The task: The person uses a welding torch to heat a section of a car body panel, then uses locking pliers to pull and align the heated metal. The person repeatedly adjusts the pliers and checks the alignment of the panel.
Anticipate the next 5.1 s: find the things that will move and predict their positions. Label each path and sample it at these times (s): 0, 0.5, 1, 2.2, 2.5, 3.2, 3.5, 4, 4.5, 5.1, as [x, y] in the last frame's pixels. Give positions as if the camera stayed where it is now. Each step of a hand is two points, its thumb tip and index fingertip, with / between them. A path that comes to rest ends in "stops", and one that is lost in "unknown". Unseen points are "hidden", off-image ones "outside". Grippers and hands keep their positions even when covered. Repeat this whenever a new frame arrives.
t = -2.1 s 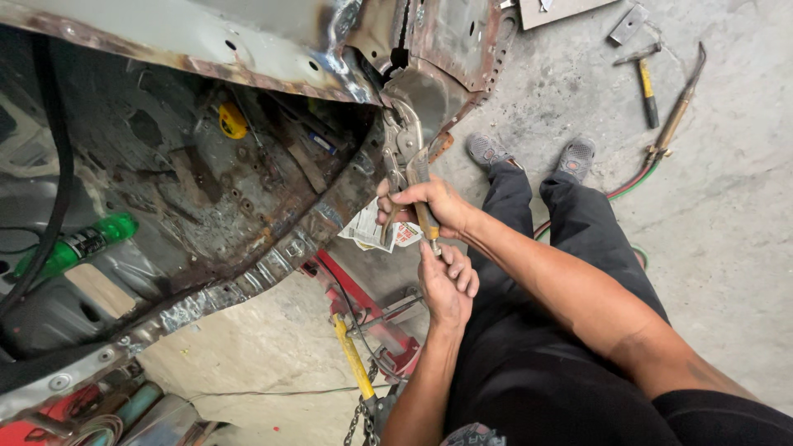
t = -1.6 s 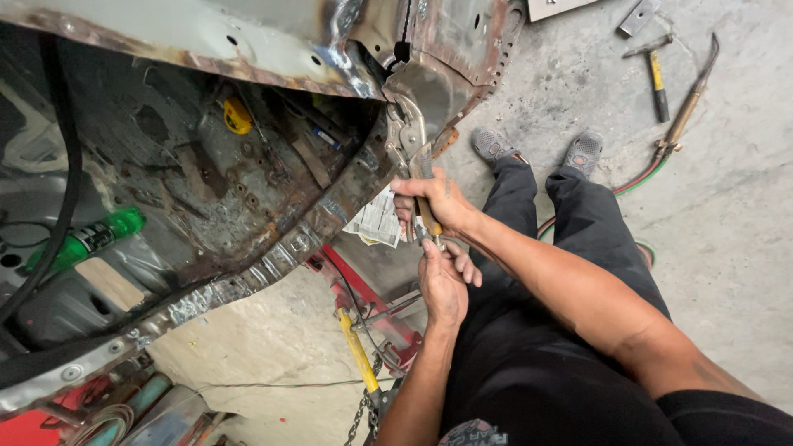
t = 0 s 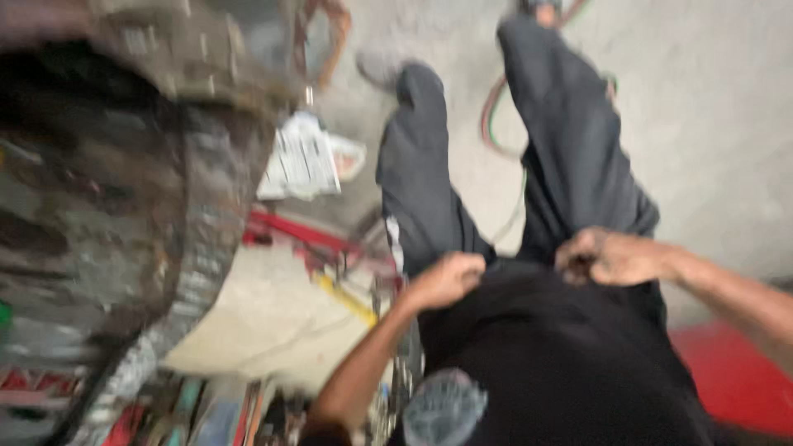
left hand: [479, 273]/[474, 270] [250, 152]/[213, 146] [319, 16]/[310, 10] outside outside outside [263, 4]/outside outside outside outside
right hand: [591, 275]/[563, 273] outside outside outside outside outside outside outside outside outside

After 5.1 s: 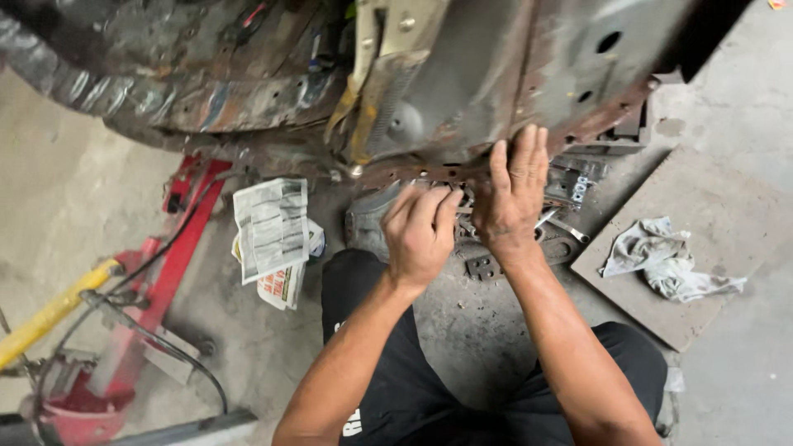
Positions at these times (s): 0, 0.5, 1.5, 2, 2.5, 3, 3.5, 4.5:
left hand: [457, 189]/[449, 186] [460, 164]/[449, 124] [458, 170]/[457, 136] [456, 165]/[448, 142] [444, 199]/[451, 183] [472, 196]/[495, 185] [495, 186]/[518, 181] [478, 164]/[495, 162]
right hand: [480, 173]/[502, 140] [498, 189]/[508, 158] [485, 192]/[498, 179] [480, 174]/[489, 170] [501, 175]/[507, 170] [522, 188]/[531, 175] [525, 182]/[535, 172] [587, 350]/[600, 348]

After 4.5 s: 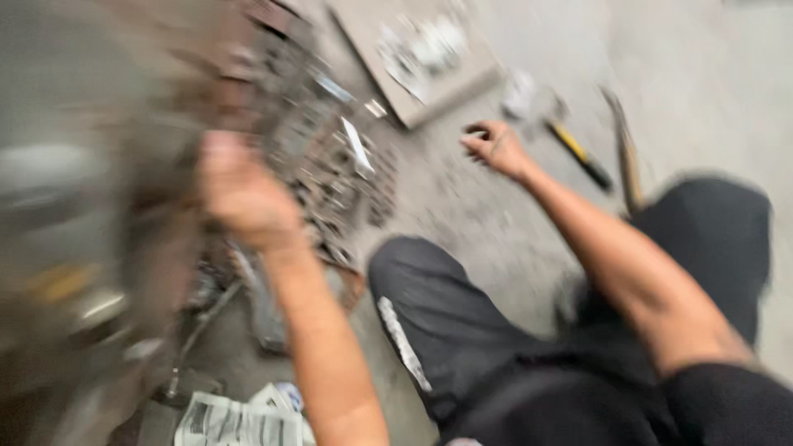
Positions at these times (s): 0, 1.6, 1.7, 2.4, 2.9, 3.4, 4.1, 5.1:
yellow-handled hammer: [570, 146] [276, 118] [284, 116] hidden hidden hidden [354, 128] hidden
curved grey sheet-metal piece with rusty edge: [270, 304] [270, 304] [270, 304] [270, 304] [270, 304] [282, 293] [287, 294] [286, 375]
left hand: [218, 147]/[224, 127] [213, 118]/[209, 86] [210, 119]/[214, 80] unknown
right hand: [466, 136]/[467, 126] [304, 190]/[303, 191] [298, 189]/[300, 191] unknown

